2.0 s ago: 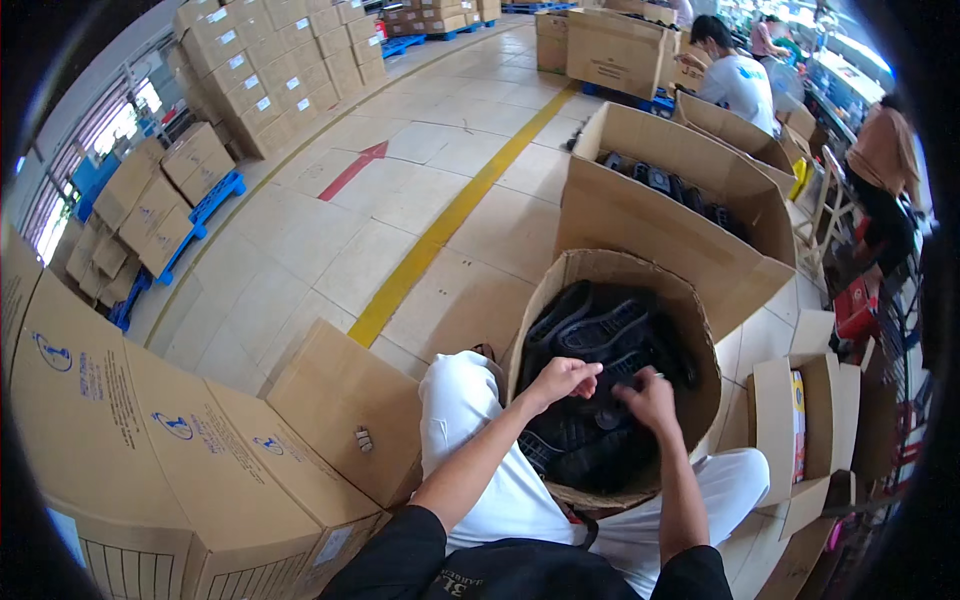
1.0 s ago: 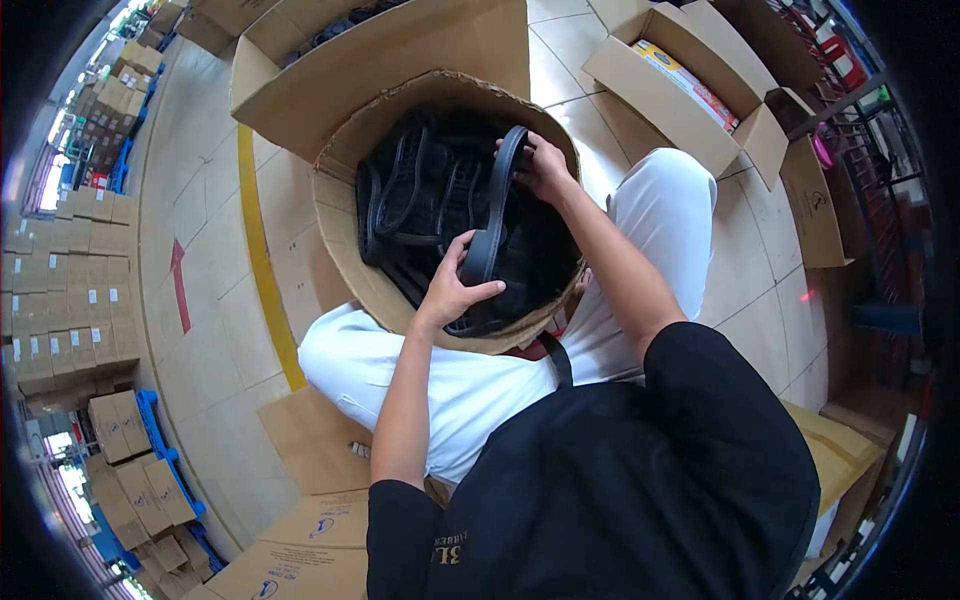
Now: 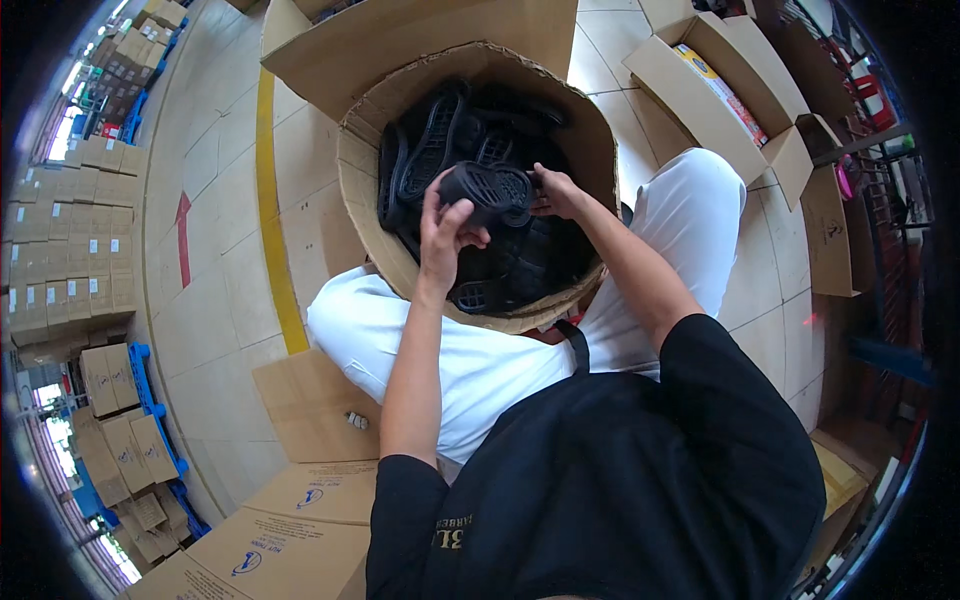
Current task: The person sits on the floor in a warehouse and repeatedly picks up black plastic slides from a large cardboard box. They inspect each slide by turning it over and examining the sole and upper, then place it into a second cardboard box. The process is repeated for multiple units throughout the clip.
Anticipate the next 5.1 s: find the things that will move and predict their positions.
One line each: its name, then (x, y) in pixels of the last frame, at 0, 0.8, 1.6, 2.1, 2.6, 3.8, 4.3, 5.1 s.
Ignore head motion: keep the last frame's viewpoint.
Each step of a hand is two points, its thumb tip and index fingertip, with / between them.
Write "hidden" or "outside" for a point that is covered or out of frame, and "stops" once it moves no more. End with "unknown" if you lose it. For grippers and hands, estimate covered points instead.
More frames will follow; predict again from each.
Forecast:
black shoe sole: (489, 190) (502, 256) outside hidden hidden hidden hidden hidden
black shoe sole: hidden hidden hidden hidden (538, 253) (505, 168) (519, 162) (536, 198)
left hand: (465, 207)/(459, 176) (381, 199)/(423, 198) (385, 200)/(403, 197) (382, 205)/(398, 202) (394, 201)/(410, 199) (488, 233)/(462, 176) (507, 236)/(459, 173) (526, 282)/(522, 194)
right hand: (534, 163)/(523, 180) (502, 175)/(494, 182) (502, 6)/(497, 9) (546, 195)/(567, 182) (548, 226)/(576, 202) (555, 108)/(541, 113) (578, 96)/(563, 89) (551, 127)/(537, 128)

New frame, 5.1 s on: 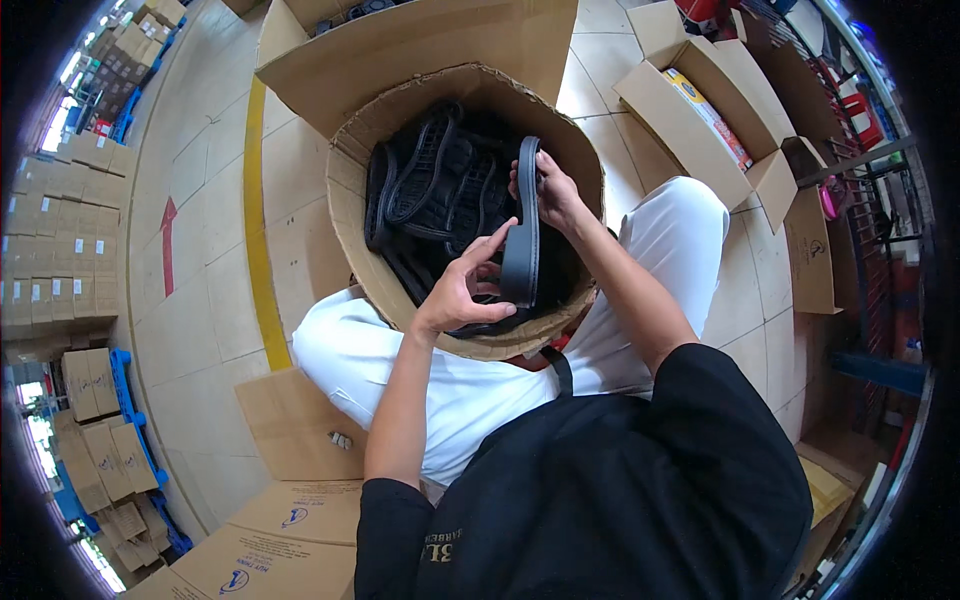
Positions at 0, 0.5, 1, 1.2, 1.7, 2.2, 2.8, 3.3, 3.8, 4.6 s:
black shoe sole: (523, 225) (448, 202) (442, 58) outside hidden hidden hidden hidden hidden hidden
black shoe sole: (423, 165) (423, 165) (423, 165) (423, 165) (423, 165) (423, 165) (423, 165) (412, 174) (516, 229) (519, 218)
left hand: (513, 311)/(510, 222) (368, 223)/(412, 219) (354, 225)/(399, 216) (369, 217)/(406, 215) (380, 215)/(411, 214) (374, 221)/(400, 218) (374, 228)/(401, 226) (393, 217)/(412, 220) (489, 238)/(500, 221) (520, 300)/(517, 230)
right hand: (540, 152)/(525, 153) (527, 179)/(509, 185) outside/(535, 6) outside (481, 180)/(487, 177) (494, 257)/(512, 222) (456, 209)/(450, 239) (467, 210)/(477, 219) (523, 127)/(501, 111) (531, 135)/(516, 133)

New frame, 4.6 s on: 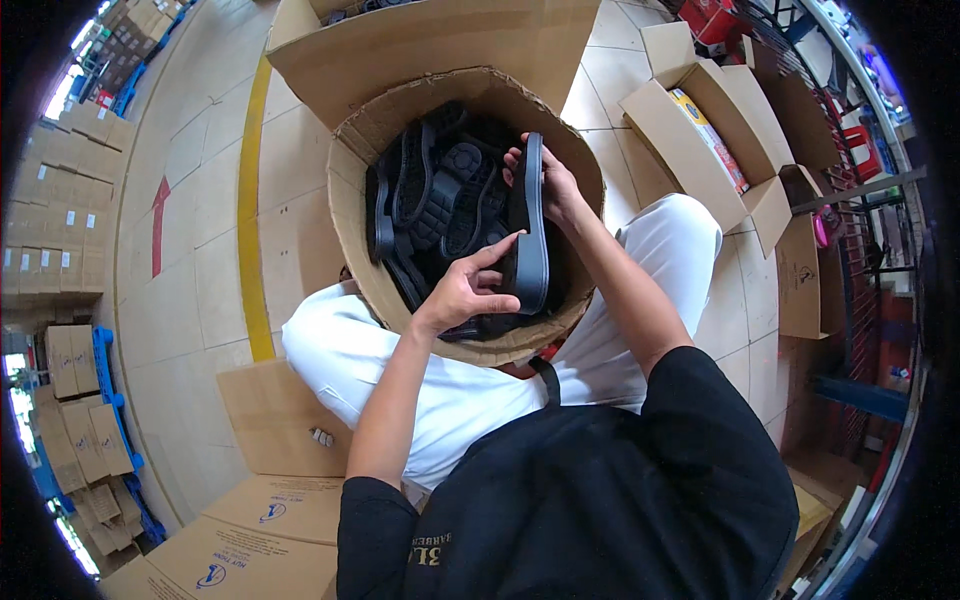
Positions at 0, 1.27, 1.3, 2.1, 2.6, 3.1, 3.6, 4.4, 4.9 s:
black shoe sole: (528, 225) (487, 286) (496, 295) outside hidden hidden hidden hidden hidden
black shoe sole: (502, 293) (502, 293) (502, 293) (502, 293) (514, 283) (521, 292) (438, 197) (515, 221) (512, 235)
left hand: (518, 306)/(518, 237) (358, 212)/(397, 208) (350, 213)/(385, 206) (366, 217)/(391, 215) (364, 218)/(388, 217) (406, 215)/(416, 216) (406, 211)/(387, 213) (505, 293)/(503, 228) (513, 306)/(507, 231)
right hand: (537, 143)/(522, 139) (491, 204)/(481, 207) (485, 213)/(476, 216) outside (529, 270)/(539, 262) (526, 266)/(525, 255) (516, 200)/(492, 192) (549, 160)/(545, 153) (526, 176)/(516, 175)

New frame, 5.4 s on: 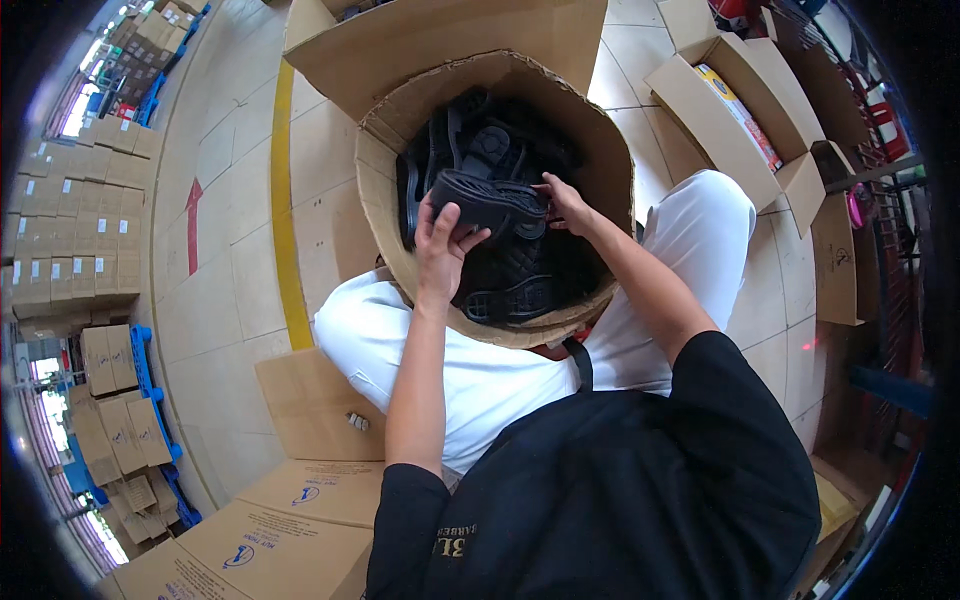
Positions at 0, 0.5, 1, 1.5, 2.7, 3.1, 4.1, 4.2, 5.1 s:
black shoe sole: (489, 201) (468, 195) (438, 8) hidden hidden hidden hidden hidden hidden
black shoe sole: (513, 301) (513, 301) (513, 301) hidden (508, 299) (505, 302) (446, 269) (440, 258) (501, 221)
left hand: (449, 208)/(449, 188) (385, 213)/(423, 206) (381, 208)/(416, 205) (396, 199)/(429, 202) (414, 202)/(441, 204) (411, 202)/(441, 204) (461, 194)/(458, 202) (474, 199)/(466, 204) (509, 219)/(503, 213)
right hand: (543, 177)/(529, 189) (541, 161)/(525, 180) outside (534, 54)/(533, 59) (556, 302)/(538, 265) (549, 306)/(545, 264) (505, 219)/(494, 206) (520, 195)/(510, 185) (554, 136)/(539, 125)

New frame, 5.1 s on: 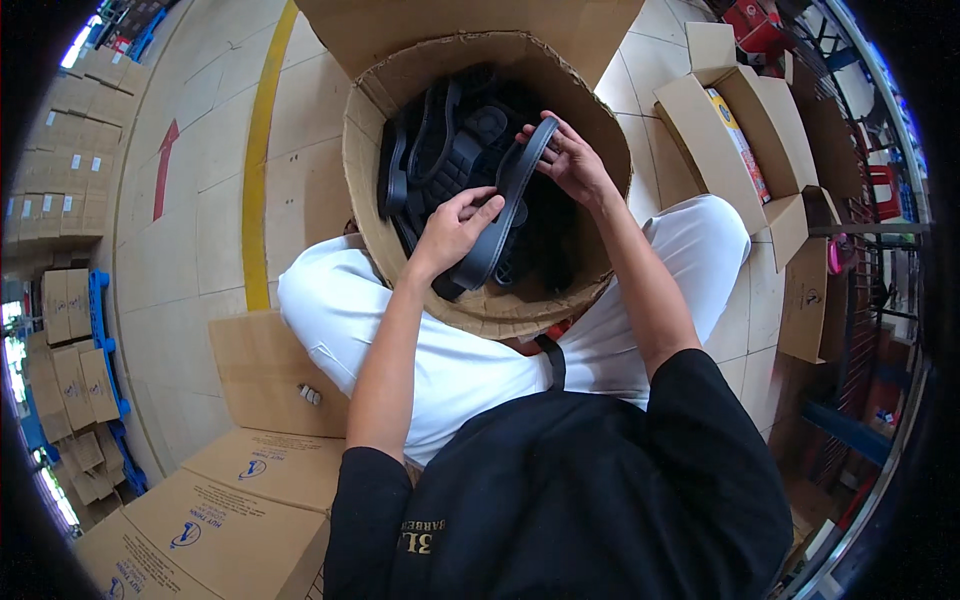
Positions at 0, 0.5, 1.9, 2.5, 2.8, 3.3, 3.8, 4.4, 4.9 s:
black shoe sole: (434, 130) (434, 130) (434, 130) (434, 130) (434, 130) (436, 129) (470, 115) (523, 197) (527, 200)
left hand: (498, 203)/(490, 196) (496, 215)/(502, 177) (370, 168)/(399, 169) (390, 172)/(417, 176) (381, 166)/(407, 171) (392, 174)/(417, 179) (416, 166)/(436, 178) (504, 211)/(527, 210) (509, 211)/(515, 200)
right hand: (557, 127)/(542, 113) (550, 155)/(541, 153) (525, 119)/(518, 116) outside (505, 87)/(506, 88) (424, 170)/(427, 170) (510, 105)/(516, 85) (568, 108)/(556, 91) (559, 128)/(552, 118)

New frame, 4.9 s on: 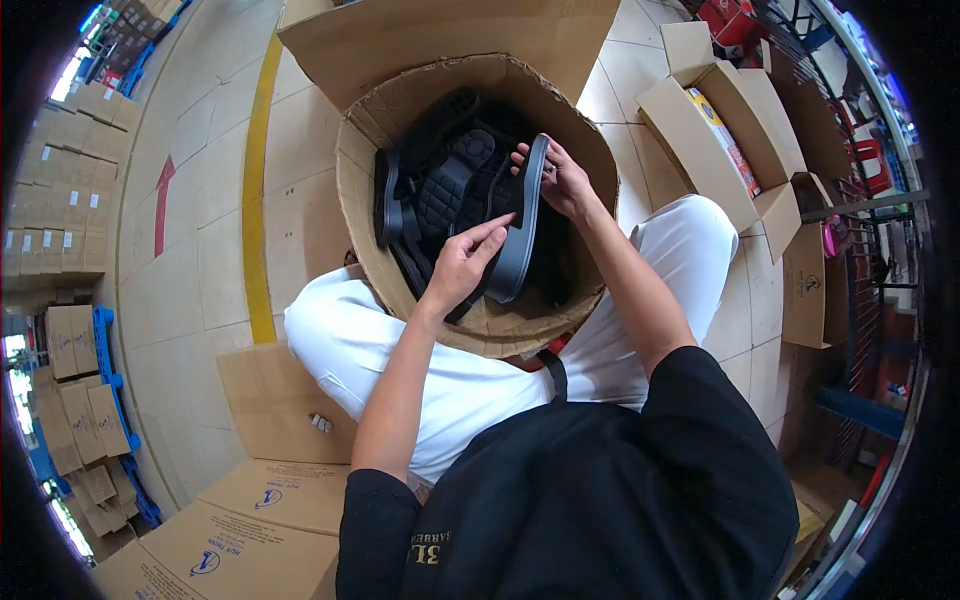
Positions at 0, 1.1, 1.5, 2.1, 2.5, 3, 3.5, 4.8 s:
black shoe sole: (519, 219) (453, 194) (447, 189) (494, 256) outside hidden hidden hidden
black shoe sole: (473, 203) (473, 203) (473, 203) (473, 203) (473, 203) (473, 203) (483, 201) (498, 232)
left hand: (502, 232)/(507, 220) (389, 196)/(420, 194) (360, 205)/(397, 201) (339, 209)/(399, 194) (336, 215)/(384, 199) (347, 210)/(393, 199) (353, 208)/(400, 201) (468, 209)/(462, 210)
right hand: (546, 145)/(538, 135) (523, 179)/(522, 192) (534, 160)/(528, 175) (513, 175)/(503, 168) outside outside (482, 228)/(490, 232) (547, 155)/(544, 129)

